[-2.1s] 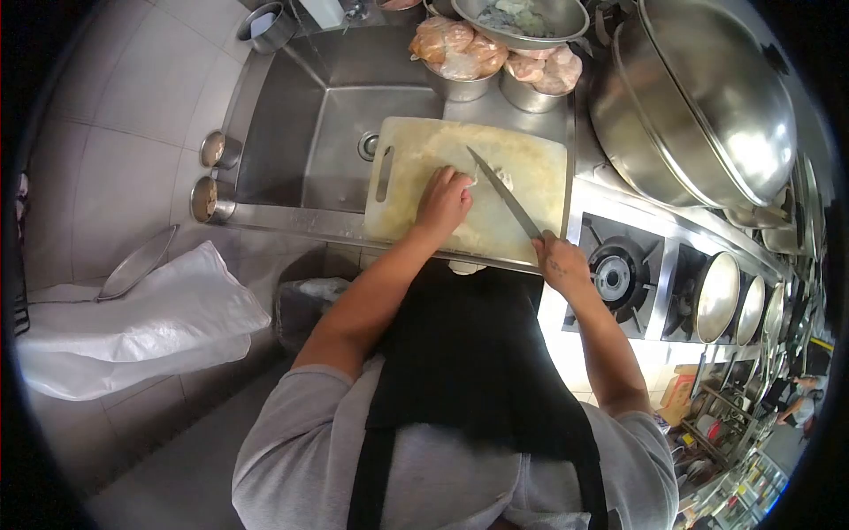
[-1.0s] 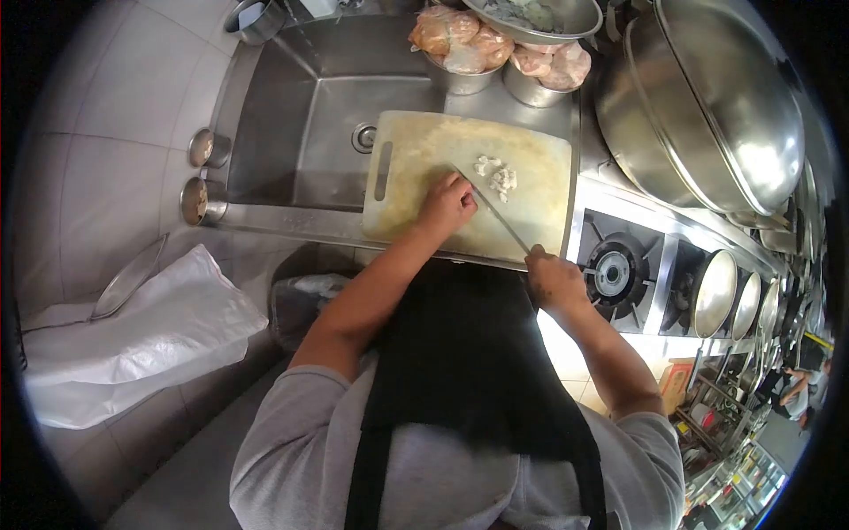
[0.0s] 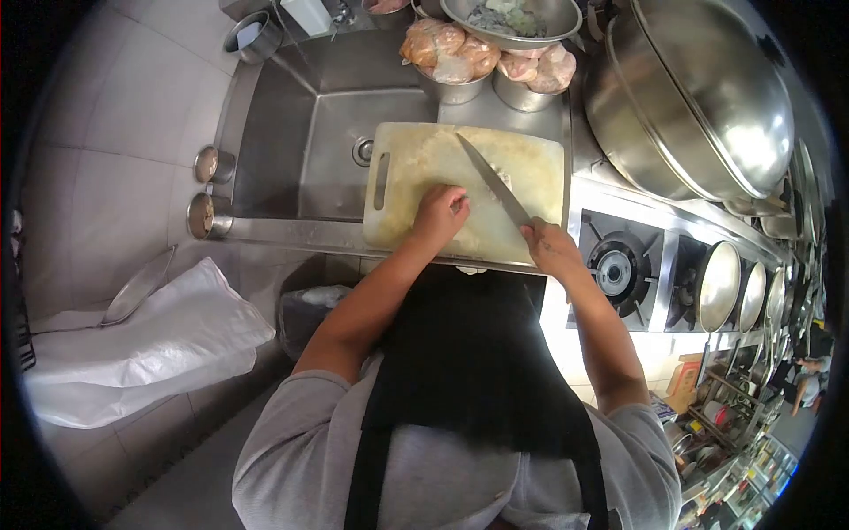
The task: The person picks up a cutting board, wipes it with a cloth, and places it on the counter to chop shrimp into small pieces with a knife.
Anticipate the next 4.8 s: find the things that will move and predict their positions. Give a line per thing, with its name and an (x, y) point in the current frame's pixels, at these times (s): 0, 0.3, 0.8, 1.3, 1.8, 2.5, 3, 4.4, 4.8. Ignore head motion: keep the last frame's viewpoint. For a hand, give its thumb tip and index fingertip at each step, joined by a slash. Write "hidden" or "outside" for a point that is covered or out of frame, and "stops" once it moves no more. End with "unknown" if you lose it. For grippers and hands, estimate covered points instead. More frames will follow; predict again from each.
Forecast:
long kitchen knife with yellow handle: (512, 204) (490, 237) (522, 230) (523, 229) (522, 229) (521, 226) (525, 229) (500, 222) (471, 208)
raw peeled shrimp: hidden hidden hidden hidden (489, 0) (452, 163) (452, 194) (444, 192) (444, 198)
left hand: (464, 199)/(463, 192) (490, 87)/(489, 78) (502, 15)/(502, 2) (496, 11)/(507, 1) (480, 2)/outside (455, 161)/(446, 150) (451, 188)/(447, 170) (433, 195)/(433, 188) (434, 200)/(433, 193)
right hand: (522, 224)/(530, 230) (512, 254)/(520, 253) (535, 253)/(542, 259) (535, 255)/(541, 261) (533, 257)/(539, 260) (536, 256)/(542, 261) (542, 255)/(546, 261) (523, 240)/(532, 238) (497, 230)/(501, 227)

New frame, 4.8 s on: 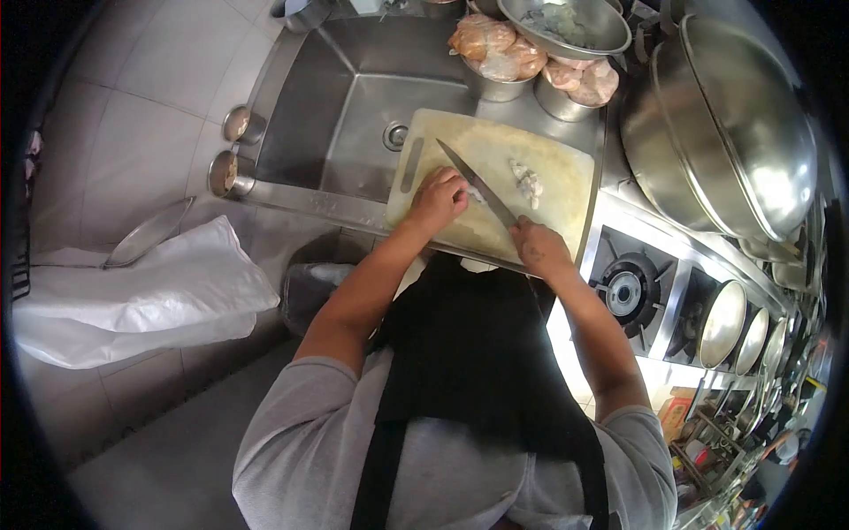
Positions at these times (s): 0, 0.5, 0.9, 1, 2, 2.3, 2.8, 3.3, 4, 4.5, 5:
long kitchen knife with yellow handle: (497, 205) (560, 201) (539, 228) (536, 229) (520, 206) (538, 216) (515, 209) (529, 236) (524, 233) (518, 215) (498, 205)
raw peeled shrimp: (472, 191) (489, 187) (490, 185) (494, 185) (501, 187) (499, 185) (493, 190) (488, 193) (485, 197) stops
left hand: (462, 191)/(462, 184) (483, 183)/(496, 168) (487, 181)/(485, 167) (490, 181)/(490, 167) (504, 187)/(502, 177) (496, 189)/(495, 180) (497, 193)/(495, 184) (489, 193)/(487, 186) (484, 195)/(481, 190) (478, 199)/(477, 190) (475, 198)/(474, 193)
right hand: (520, 230)/(524, 228) (567, 230)/(573, 242) (552, 249)/(557, 256) (550, 250)/(555, 256) (538, 244)/(539, 241) (548, 240)/(554, 244) (532, 243)/(534, 240) (546, 262)/(548, 259) (540, 256)/(544, 253) (536, 240)/(544, 241) (518, 230)/(523, 230)

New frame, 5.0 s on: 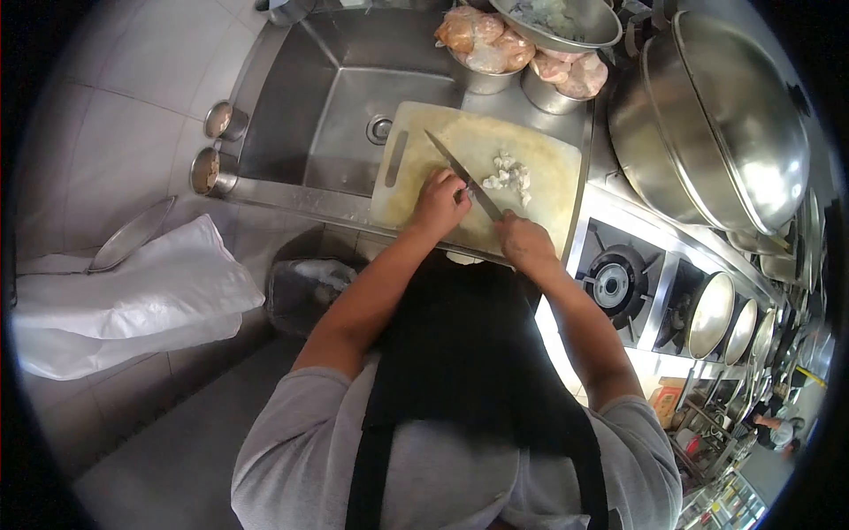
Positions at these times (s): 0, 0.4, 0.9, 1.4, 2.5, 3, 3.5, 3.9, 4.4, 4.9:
long kitchen knife with yellow handle: (484, 199) (495, 225) (490, 207) (479, 208) (550, 270) (538, 243) (530, 249) (516, 243) (520, 235) (505, 249)
raw peeled shrimp: hidden hidden hidden hidden hidden hidden hidden (555, 4) (461, 191) (464, 192)
left hand: (461, 192)/(460, 187) (453, 192)/(452, 187) (450, 194)/(447, 187) (452, 190)/(449, 185) (502, 135)/(511, 124) (557, 25)/(563, 15) (561, 31)/(566, 22) outside (459, 172)/(458, 163) (463, 190)/(461, 181)
right hand: (505, 224)/(510, 224) (513, 246)/(518, 244) (509, 230)/(518, 230) (499, 230)/(508, 230) (564, 297)/(576, 288) (548, 277)/(559, 273) (535, 289)/(550, 283) (527, 278)/(537, 271) (539, 261)/(542, 268) (520, 269)/(519, 278)

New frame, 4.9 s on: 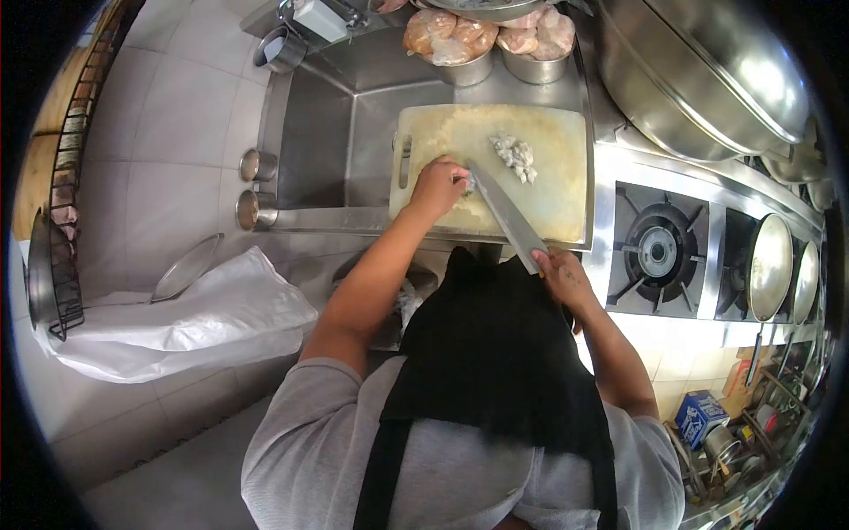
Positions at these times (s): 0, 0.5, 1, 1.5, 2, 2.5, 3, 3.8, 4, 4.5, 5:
long kitchen knife with yellow handle: (519, 229) (505, 229) (498, 231) (504, 244) (545, 220) (538, 216) (532, 215) (505, 183) (522, 194) (505, 186) (504, 200)
raw peeled shrimp: (468, 182) (469, 183) (469, 182) (467, 179) (463, 172) (470, 167) (480, 165) (479, 165) (475, 166) stops
left hand: (466, 180)/(464, 172) (467, 178)/(465, 172) (468, 177)/(464, 172) (464, 174)/(461, 168) (468, 176)/(462, 162) (472, 173)/(466, 157) (477, 168)/(476, 155) (475, 167)/(473, 156) (471, 170)/(470, 160) stops
right hand: (535, 246)/(541, 257) (517, 244)/(525, 253) (510, 245)/(520, 253) (522, 257)/(533, 260) (569, 244)/(583, 252) (560, 248)/(568, 253) (548, 255)/(557, 253) (530, 218)/(534, 218) (545, 224)/(549, 224) (529, 216)/(532, 212) (530, 231)/(533, 225)

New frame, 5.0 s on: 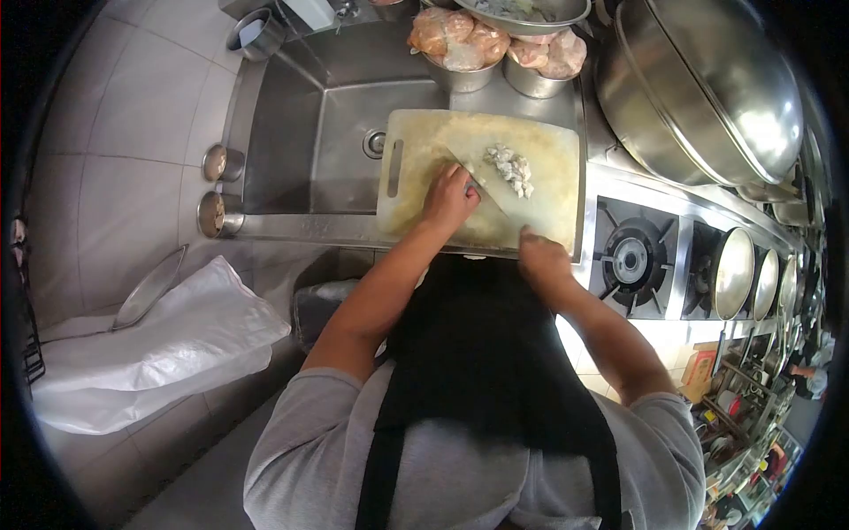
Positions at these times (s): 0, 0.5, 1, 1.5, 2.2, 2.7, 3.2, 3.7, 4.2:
long kitchen knife with yellow handle: (504, 215) (518, 208) (521, 225) (517, 211) (504, 210) (499, 220) (506, 215) (489, 209) (551, 216)
raw peeled shrimp: (472, 184) (470, 187) (469, 186) (463, 190) (463, 194) (466, 201) (462, 206) (467, 204) hidden
left hand: (471, 185)/(466, 176) (469, 189)/(463, 177) (470, 187)/(463, 178) (463, 192)/(458, 183) (463, 195)/(457, 190) (466, 200)/(461, 198) (462, 203)/(456, 199) (463, 202)/(460, 200) (534, 213)/(531, 175)
right hand: (529, 246)/(531, 240) (542, 236)/(545, 235) (541, 246)/(542, 240) (536, 235)/(542, 233) (526, 230)/(531, 227) (524, 240)/(528, 237) (533, 236)/(543, 232) (514, 228)/(522, 224) (566, 237)/(581, 221)

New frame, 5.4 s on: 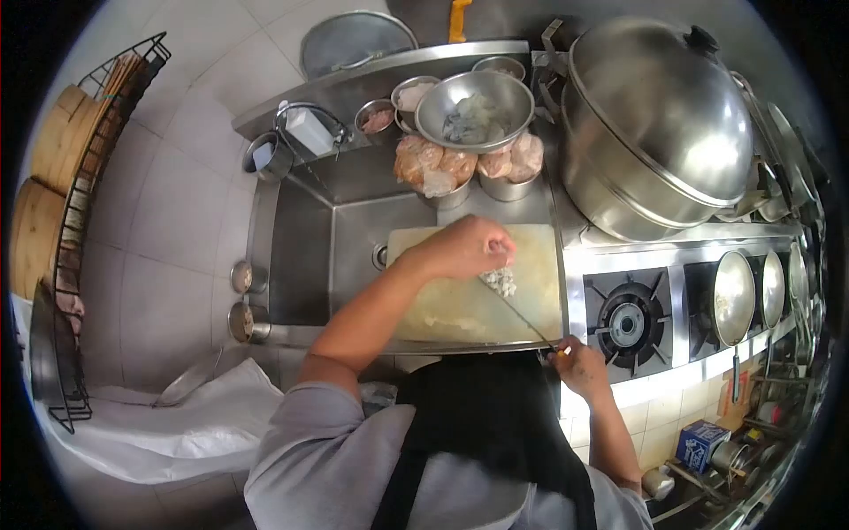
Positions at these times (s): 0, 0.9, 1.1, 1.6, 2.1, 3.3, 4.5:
long kitchen knife with yellow handle: (533, 329) (523, 330) (516, 326) (518, 315) (510, 319) (493, 345) (520, 322)
raw peeled shrimp: hidden (502, 103) (485, 74) (425, 234) (451, 296) (456, 309) (455, 308)
left hand: (507, 245)/(508, 237) (496, 106)/(495, 96) (489, 81)/(478, 77) (429, 237)/(416, 231) (450, 298)/(439, 287) (454, 305)/(449, 298) (452, 309)/(451, 295)
right hand: (553, 352)/(564, 346) (539, 357)/(551, 349) (535, 354)/(545, 346) (538, 335)/(545, 335) (533, 335)/(535, 342) (506, 350)/(511, 362) (543, 343)/(550, 344)

